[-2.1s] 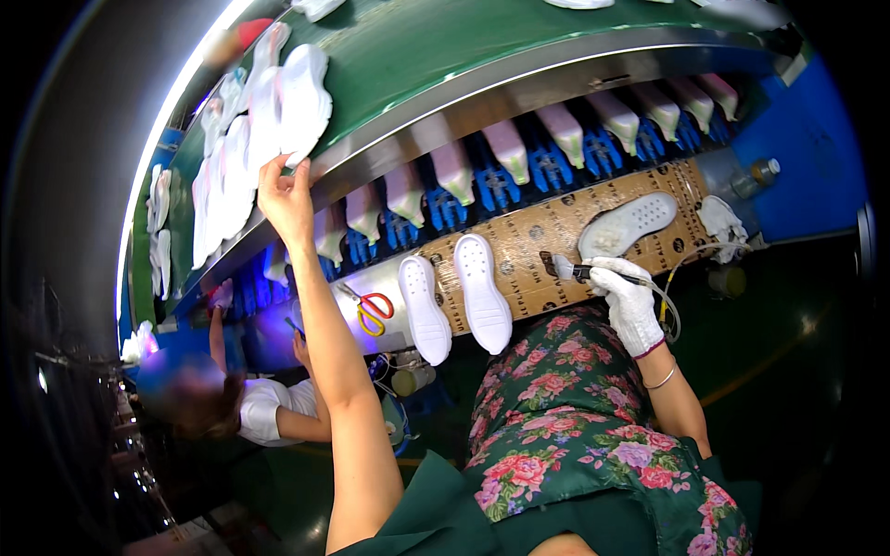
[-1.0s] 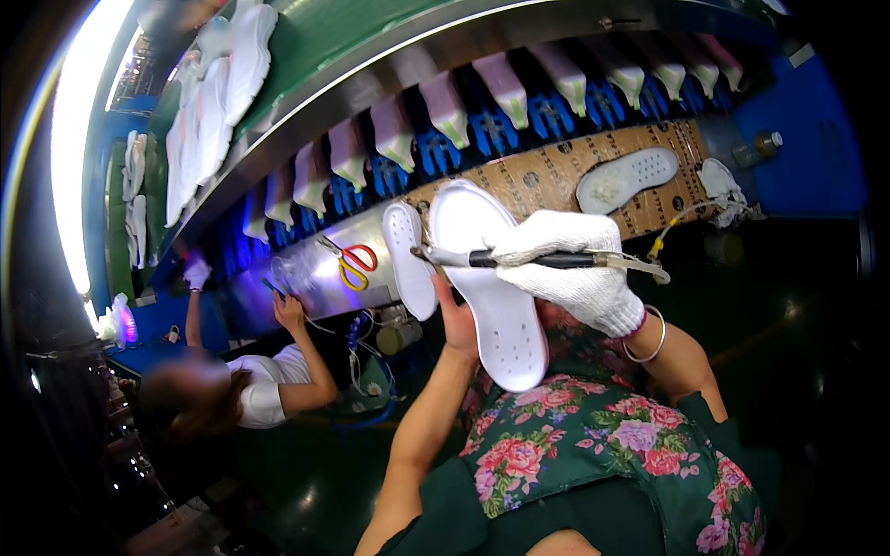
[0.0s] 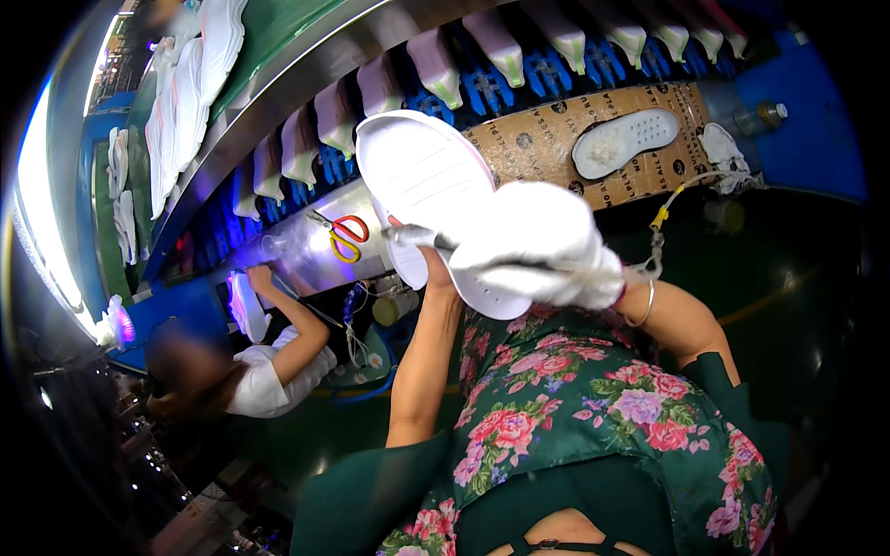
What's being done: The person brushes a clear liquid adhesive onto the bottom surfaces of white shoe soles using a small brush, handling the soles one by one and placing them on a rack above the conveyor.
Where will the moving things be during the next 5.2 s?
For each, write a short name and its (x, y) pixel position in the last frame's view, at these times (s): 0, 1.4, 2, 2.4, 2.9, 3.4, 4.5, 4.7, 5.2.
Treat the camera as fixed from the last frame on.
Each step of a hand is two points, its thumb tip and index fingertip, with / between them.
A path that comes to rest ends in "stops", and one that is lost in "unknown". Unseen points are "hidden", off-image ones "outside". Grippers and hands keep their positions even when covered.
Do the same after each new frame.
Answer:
glue brush with feed tube: (456, 246) (473, 259) (463, 289) (466, 288) (476, 263) (527, 176) (465, 165) (468, 147) (450, 184)
white shoe sole with pink stripe: (439, 211) (395, 173) (444, 155) (493, 176) (502, 184) (476, 164) hidden hidden hidden
left hand: (389, 220)/(436, 176) (334, 183)/(429, 153) (368, 131)/(487, 119) (455, 124)/(500, 134) (494, 134)/(491, 144) (441, 146)/(500, 135) unknown
right hand: (485, 255)/(466, 242) (488, 286)/(472, 283) (493, 309)/(471, 307) (495, 309)/(480, 304) (504, 286)/(488, 284) (545, 189)/(537, 167) (489, 220)/(469, 194) (482, 207)/(461, 177) (482, 179)/(488, 147)

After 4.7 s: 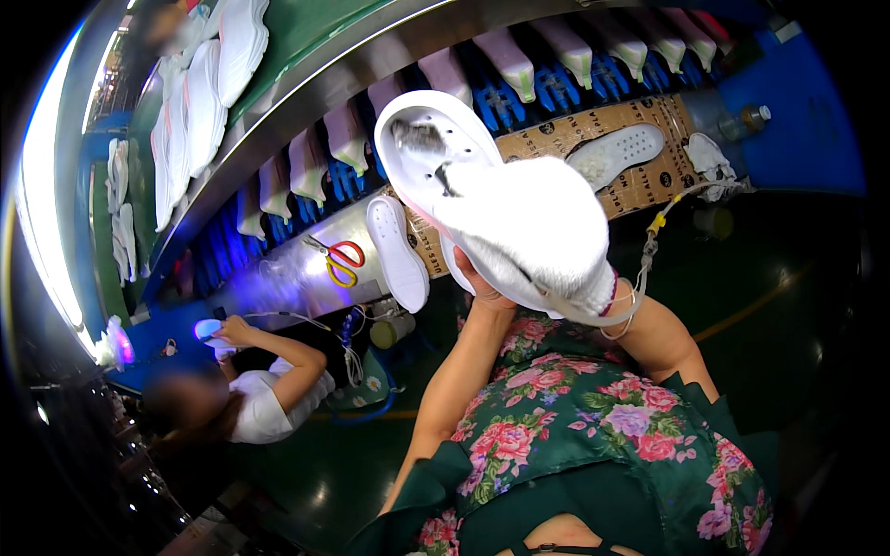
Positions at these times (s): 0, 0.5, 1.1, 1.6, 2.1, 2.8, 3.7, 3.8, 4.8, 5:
glue brush with feed tube: (446, 178) (431, 214) (450, 215) (472, 213) (479, 257) (491, 249) (498, 245) (496, 245) (606, 210) (598, 222)
white shoe sole with pink stripe: hidden hidden hidden (445, 157) (433, 159) (474, 153) (489, 139) (493, 135) outside outside
right hand: (463, 235)/(440, 208) (462, 208)/(466, 176) (483, 248)/(466, 218) (489, 254)/(477, 228) (503, 288)/(489, 272) (514, 285)/(501, 274) (513, 272)/(507, 257) (515, 261)/(509, 244) (620, 218)/(618, 205) (603, 226)/(603, 216)

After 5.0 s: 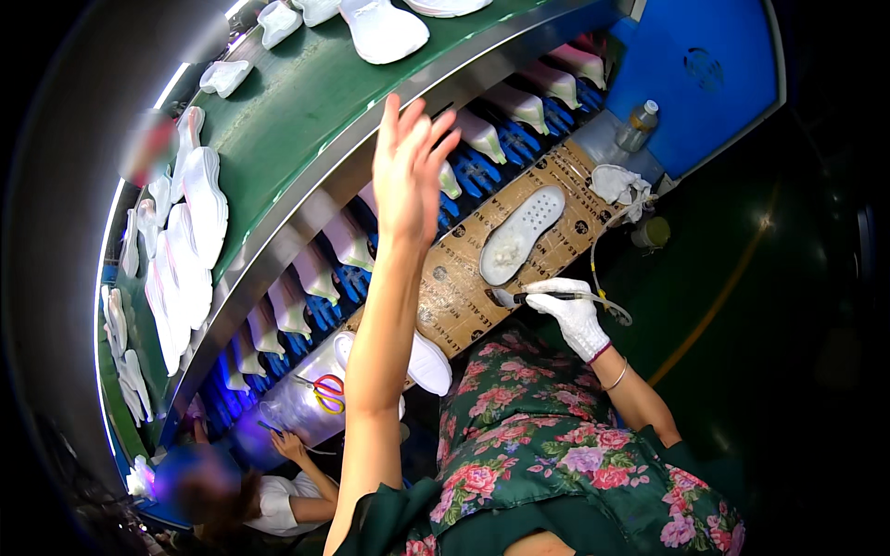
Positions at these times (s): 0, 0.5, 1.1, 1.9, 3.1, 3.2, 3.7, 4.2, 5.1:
glue brush with feed tube: (526, 297) (491, 296) (399, 381) (381, 336) (383, 337) (383, 360) (398, 389) (411, 376) (418, 411)
white shoe sole with pink stripe: (204, 206) (214, 227) (434, 399) (412, 367) (371, 347) (367, 342) (344, 331) (343, 325) (371, 306)
left hand: (397, 116)/(376, 99) (204, 308)/(195, 294) (375, 367)/(395, 344) (367, 382)/(398, 327) (329, 372)/(354, 314) (326, 372)/(356, 310) (312, 362)/(394, 316) (302, 359)/(360, 301) (306, 312)/(388, 269)
right hand: (531, 299)/(529, 290) (502, 290)/(497, 281) (421, 382)/(408, 367) (407, 355)/(390, 344) (410, 362)/(394, 356) (409, 381)/(394, 378) (426, 400)/(409, 398) (430, 399)/(416, 395) (449, 421)/(427, 423)

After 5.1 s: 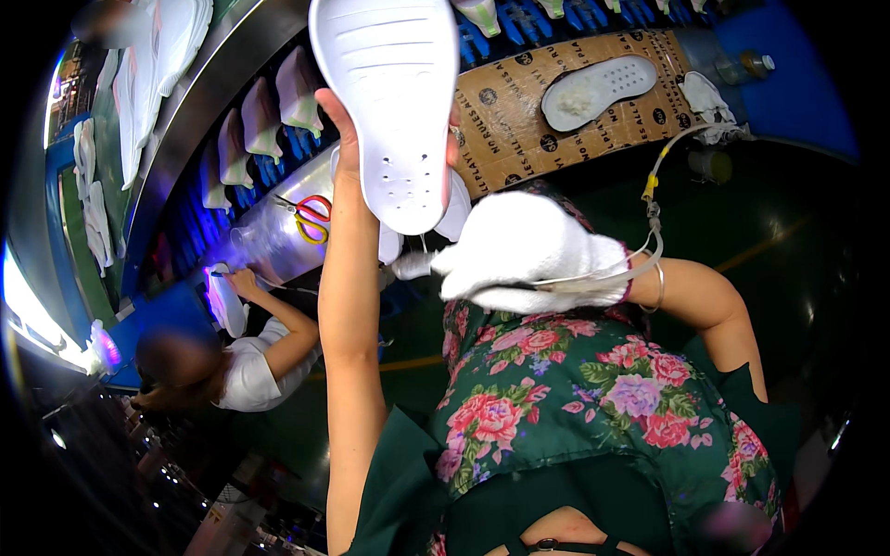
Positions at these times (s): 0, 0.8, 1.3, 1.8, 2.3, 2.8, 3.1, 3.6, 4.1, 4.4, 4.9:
glue brush with feed tube: (437, 263) (455, 230) (516, 111) (495, 162) (447, 89) (451, 90) (459, 88) (444, 146) (471, 154) (467, 182) (464, 230)
white shoe sole with pink stripe: (396, 104) (461, 139) (453, 134) (444, 127) (437, 130) (444, 100) (433, 99) (441, 91) (418, 90) (417, 76) (421, 71)
left hand: (300, 99)/(436, 59) (463, 73)/(479, 98) (449, 108)/(495, 97) (373, 178)/(437, 107) (410, 158)/(475, 99) (421, 147)/(476, 92) (417, 142)/(469, 86) (383, 138)/(468, 76) (351, 140)/(443, 67) (338, 141)/(445, 58) (320, 125)/(461, 71)
right hand: (475, 286)/(448, 285) (488, 242)/(469, 240) (537, 120)/(522, 98) (519, 189)/(510, 171) (484, 151)/(454, 121) (473, 150)/(462, 109) (484, 146)/(476, 109) (487, 190)/(467, 160) (491, 204)/(477, 182) (496, 232)/(475, 212) (485, 256)/(466, 252)

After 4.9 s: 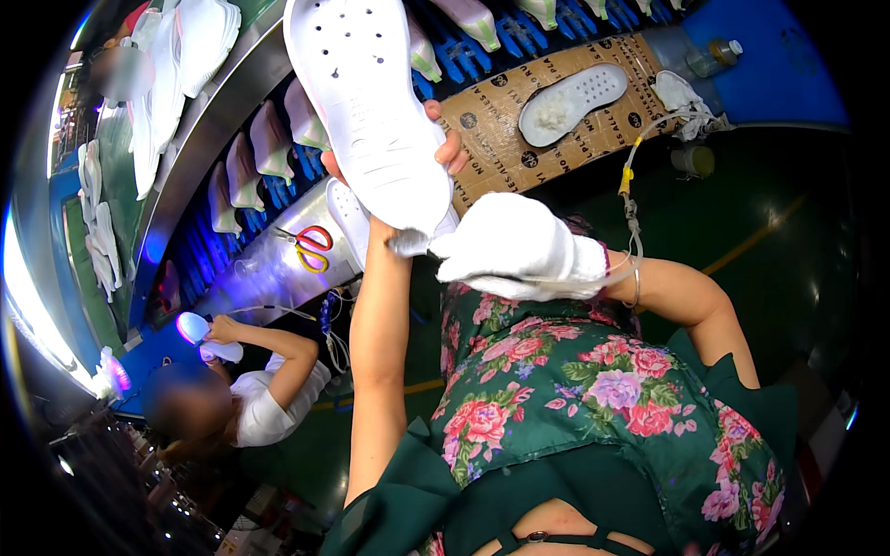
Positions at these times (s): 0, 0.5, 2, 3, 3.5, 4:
glue brush with feed tube: (437, 246) (442, 215) (619, 136) (518, 151) (492, 161) (415, 210)
white shoe sole with pink stripe: (373, 111) (422, 115) outside hidden hidden hidden
white shoe sole with pink stripe: (206, 39) (206, 39) (206, 39) (222, 17) (357, 259) (439, 243)
left hand: (306, 161)/(426, 101) (316, 132)/(446, 93) (304, 141)/(434, 30) (230, 96)/(210, 86) (243, 239)/(256, 201) (372, 234)/(456, 199)
right hand: (460, 269)/(439, 266) (470, 250)/(452, 237) (624, 154)/(622, 133) (532, 151)/(529, 139) (520, 164)/(507, 146) (439, 218)/(431, 200)

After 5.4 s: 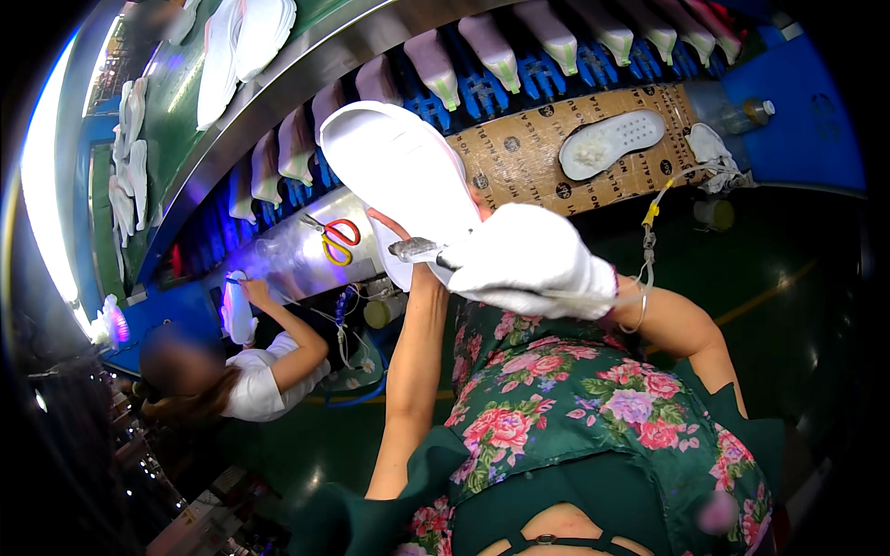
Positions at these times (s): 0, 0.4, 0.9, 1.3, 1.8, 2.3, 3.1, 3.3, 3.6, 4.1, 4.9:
glue brush with feed tube: (448, 257) (453, 241) (456, 266) (461, 265) (465, 285) (478, 250) (530, 176) (530, 198) (514, 196) (484, 137) (480, 163)
white shoe sole with pink stripe: (410, 192) (387, 176) (397, 162) (419, 145) (492, 165) (509, 194) (498, 185) (500, 193) (483, 174) (477, 172) (463, 135)
left hand: (361, 219)/(436, 161) (339, 211)/(431, 163) (328, 182)/(426, 142) (334, 151)/(448, 113) (436, 120)/(494, 131) (531, 159)/(514, 163) (480, 171)/(513, 160) (457, 182)/(505, 175) (412, 212)/(474, 160) (444, 198)/(496, 146) (418, 179)/(479, 127)
right hand: (478, 272)/(456, 264) (474, 281)/(455, 277) (480, 294)/(464, 285) (481, 290)/(476, 283) (494, 302)/(475, 298) (506, 273)/(490, 272) (543, 180)/(535, 166) (538, 208)/(534, 196) (534, 227)/(528, 209) (503, 194)/(487, 161) (507, 213)/(493, 185)

